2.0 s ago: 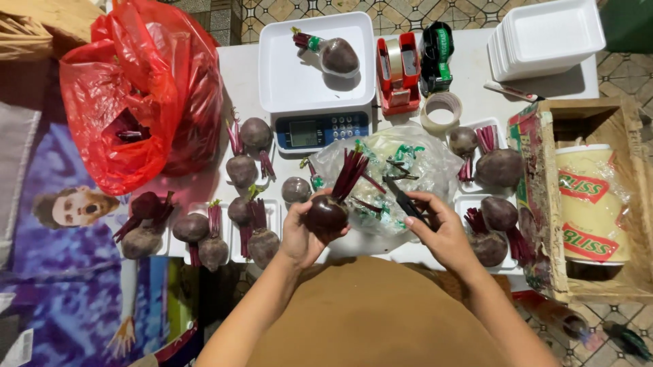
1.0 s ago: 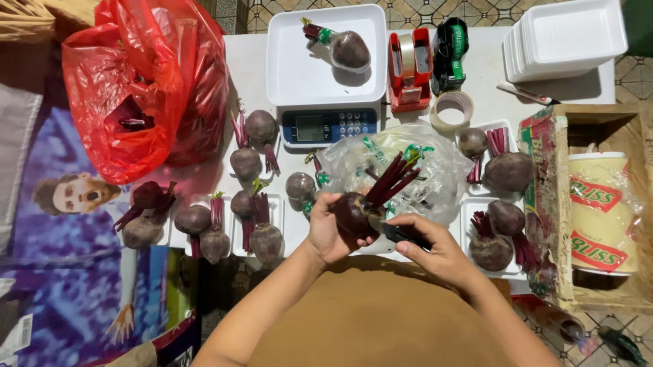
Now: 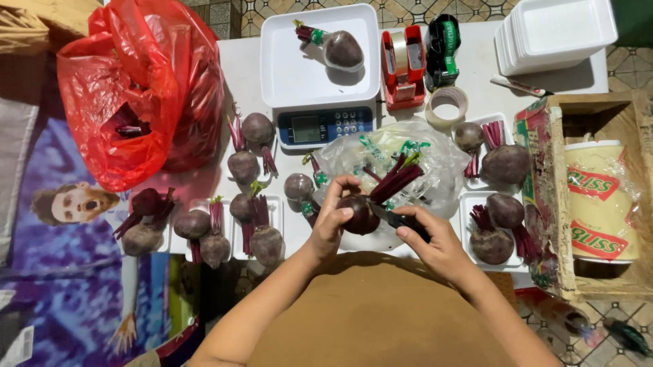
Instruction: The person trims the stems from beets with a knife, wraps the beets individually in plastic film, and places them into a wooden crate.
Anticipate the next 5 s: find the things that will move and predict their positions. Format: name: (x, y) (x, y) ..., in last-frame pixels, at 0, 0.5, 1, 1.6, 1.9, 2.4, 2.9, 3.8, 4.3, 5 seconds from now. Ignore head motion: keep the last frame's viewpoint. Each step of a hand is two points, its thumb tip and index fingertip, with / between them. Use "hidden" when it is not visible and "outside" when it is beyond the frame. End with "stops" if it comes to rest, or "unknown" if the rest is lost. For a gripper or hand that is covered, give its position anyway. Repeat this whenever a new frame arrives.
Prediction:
dark glossy beet with long stems: (358, 213) (315, 191) (285, 121) (305, 138) (272, 170) (268, 175) (310, 159) (600, 121) (591, 99) (594, 90)
black utility knife: (402, 222) (429, 208) (442, 203) (530, 108) (531, 55) (564, 48) (583, 149) (635, 139) (603, 88) (609, 77)
white foam tray: (566, 24) (566, 24) (566, 24) (566, 24) (567, 20) (594, 20) (612, 112) stops
left hand: (348, 210)/(356, 183) (304, 190)/(305, 169) (288, 112)/(266, 107) (302, 137)/(282, 118) (265, 173)/(249, 154) (260, 179)/(245, 158) (303, 164)/(288, 134) (381, 171)/(360, 139) (337, 173)/(320, 149) (322, 164)/(308, 142)
right hand: (401, 227)/(394, 209) (428, 215)/(427, 197) (444, 215)/(445, 200) (508, 107)/(512, 102) (525, 57)/(532, 49) (559, 46)/(565, 40) (572, 149)/(598, 134) (577, 129)/(619, 126) (566, 94)/(607, 109) (567, 86)/(611, 90)

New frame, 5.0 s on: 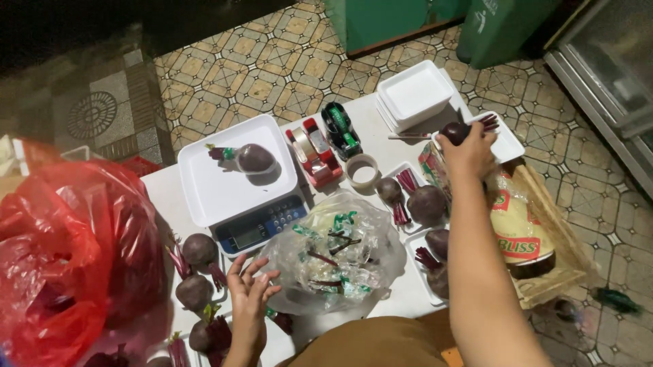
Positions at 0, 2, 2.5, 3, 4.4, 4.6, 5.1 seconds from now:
black utility knife: (462, 122) hidden (409, 215) (374, 260) (338, 287) stops
large dusty beet: (254, 159) (252, 161) (263, 178) (282, 285) (320, 308) (318, 310) (316, 313)
green tape strip: (229, 154) (232, 152) (241, 153) hidden (303, 270) (300, 272) (295, 276)
piece of clear plastic film: (255, 161) (252, 162) (262, 179) (280, 284) (319, 304) (317, 307) (314, 309)
left hand: (262, 274)/(244, 255) (268, 162)/(226, 162) (241, 173)/(264, 159) (243, 292)/(289, 253) (316, 326)/(305, 273) (316, 327)/(307, 277) (313, 333)/(308, 283)

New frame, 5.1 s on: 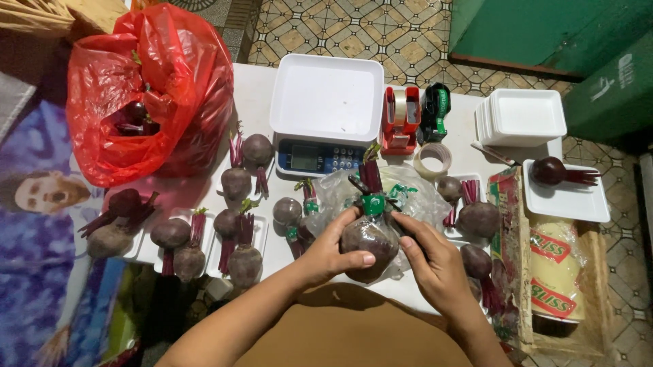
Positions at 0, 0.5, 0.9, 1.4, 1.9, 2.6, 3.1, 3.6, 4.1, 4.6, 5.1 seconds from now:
black utility knife: (405, 232) (414, 232) (412, 227) (408, 226) (433, 215) (404, 223) (413, 219) (416, 216) (435, 190) (454, 209) (427, 203)
large dusty beet: (369, 246) (373, 242) (369, 240) (367, 243) (346, 262) (361, 261) (362, 261) (362, 229) (363, 260) (330, 216) (306, 214)
green tape strip: (373, 204) (373, 202) (370, 198) (368, 200) (359, 219) (374, 223) (376, 221) (383, 199) (405, 225) (404, 198) (399, 196)
piece of clear plastic film: (370, 242) (373, 238) (369, 235) (367, 237) (348, 257) (364, 257) (363, 256) (365, 225) (369, 256) (331, 208) (309, 208)
left hand: (372, 257)/(373, 218) (380, 257)/(374, 213) (380, 254)/(372, 218) (377, 251)/(369, 222) (339, 274)/(351, 233) (371, 291)/(379, 239) (358, 280)/(368, 224) (368, 242)/(356, 207) (357, 245)/(375, 245) (308, 200)/(356, 208) (281, 199)/(336, 202)
right hand: (404, 239)/(395, 215) (404, 231)/(399, 210) (398, 223)/(395, 204) (395, 221)/(394, 203) (424, 220)/(427, 193) (389, 225)/(390, 222) (395, 213)/(392, 210) (400, 202)/(399, 210) (412, 186)/(417, 192) (432, 200)/(433, 206) (405, 208)/(411, 194)

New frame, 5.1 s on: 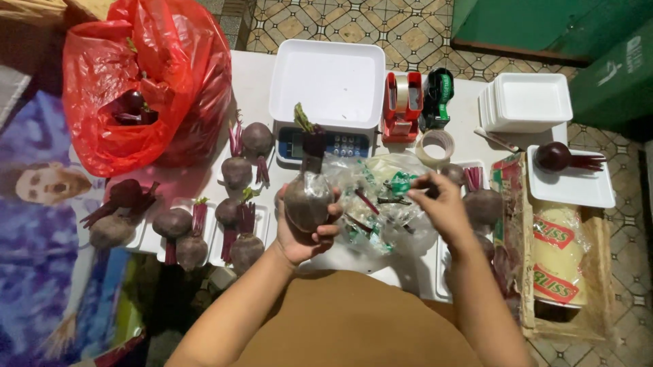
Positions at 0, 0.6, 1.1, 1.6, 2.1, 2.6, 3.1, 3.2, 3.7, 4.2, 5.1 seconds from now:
black utility knife: (431, 190) (414, 190) (405, 204) (418, 204) (412, 223) (413, 234) (443, 202) (448, 206) (412, 208) (387, 212) (414, 215)
large dusty beet: (308, 202) (327, 219) (349, 234) (349, 231) (364, 217) (364, 228) (367, 229) (367, 231) (370, 223) (367, 225) (359, 233)
piece of clear plastic film: (311, 196) (328, 214) (355, 227) (358, 224) (374, 209) (377, 214) (377, 219) (373, 222) (370, 223) (366, 223) (375, 224)
left hand: (282, 186)/(339, 189) (306, 198)/(347, 213) (339, 203)/(365, 228) (339, 198)/(365, 217) (356, 233)/(364, 194) (363, 229)/(376, 198) (375, 231)/(366, 205) (376, 234)/(363, 200) (388, 250)/(364, 201) (374, 255)/(364, 206) (362, 233)/(364, 209)
right hand: (408, 195)/(414, 181) (403, 191)/(396, 179) (384, 194)/(389, 198) (404, 189)/(401, 199) (413, 188)/(406, 198) (418, 194)/(412, 205) (425, 191)/(428, 188) (417, 195)/(425, 190) (390, 203)/(395, 202) (387, 219)/(392, 207) (396, 200)/(395, 204)

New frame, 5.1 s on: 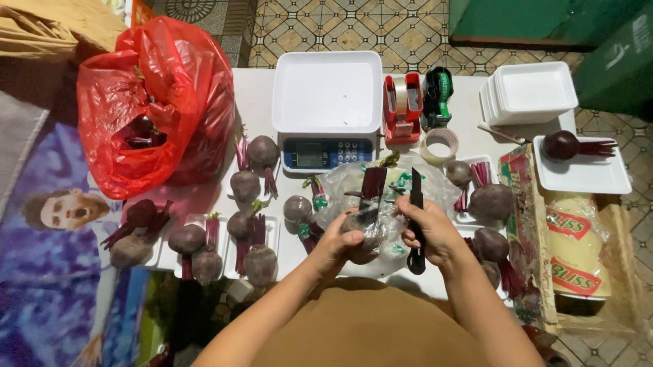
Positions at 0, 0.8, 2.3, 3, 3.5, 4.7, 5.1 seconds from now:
black utility knife: (416, 215) (434, 209) (398, 212) (407, 211) (409, 222) (521, 162) (480, 178)
large dusty beet: (362, 236) (354, 224) (345, 201) (347, 204) (356, 206) (278, 228) (269, 234)
piece of clear plastic film: (377, 226) (362, 216) (357, 211) (369, 216) (374, 220) (456, 157) (442, 184)
left hand: (365, 236)/(366, 213) (349, 216)/(354, 206) (333, 197)/(342, 186) (329, 201)/(352, 192) (348, 199)/(355, 194) (255, 212)/(318, 203) (243, 218)/(292, 202)
right hand: (397, 201)/(397, 205) (421, 197)/(417, 207) (383, 200)/(385, 203) (395, 196)/(394, 199) (400, 206)/(401, 205) (501, 143)/(497, 148) (454, 178)/(449, 181)

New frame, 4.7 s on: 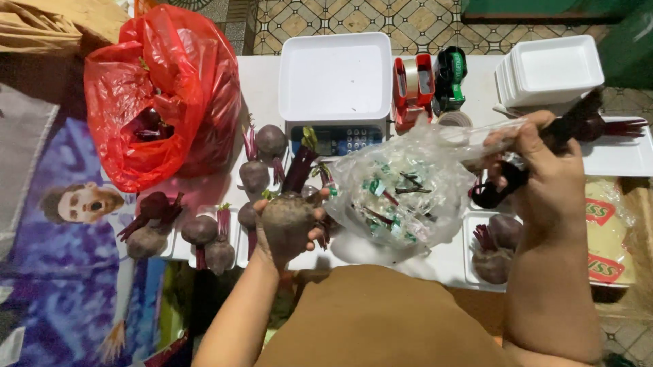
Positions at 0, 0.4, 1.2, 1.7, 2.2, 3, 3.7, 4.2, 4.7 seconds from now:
black utility knife: (541, 146) (496, 164) (394, 201) (386, 215) (386, 219) (386, 219) (388, 224) (421, 206) (389, 222)
large dusty beet: (287, 220) (277, 225) (337, 225) (349, 233) (349, 235) (348, 226) (355, 230) (344, 222) (349, 227)
piece of clear plastic film: (469, 143) (455, 171) hidden hidden hidden hidden hidden hidden hidden
left hand: (263, 204)/(326, 193) (251, 210)/(299, 193) (325, 233)/(337, 198) (341, 234)/(357, 211) (355, 254)/(354, 201) (366, 252)/(348, 203) (371, 252)/(356, 209) (356, 238)/(337, 200) (364, 243)/(353, 203)
right hand: (519, 126)/(515, 131) (468, 164)/(462, 168) (384, 209)/(379, 186) (383, 217)/(361, 188) (381, 223)/(360, 195) (385, 225)/(367, 201) (381, 226)/(371, 206) (420, 210)/(414, 191) (385, 225)/(369, 196)

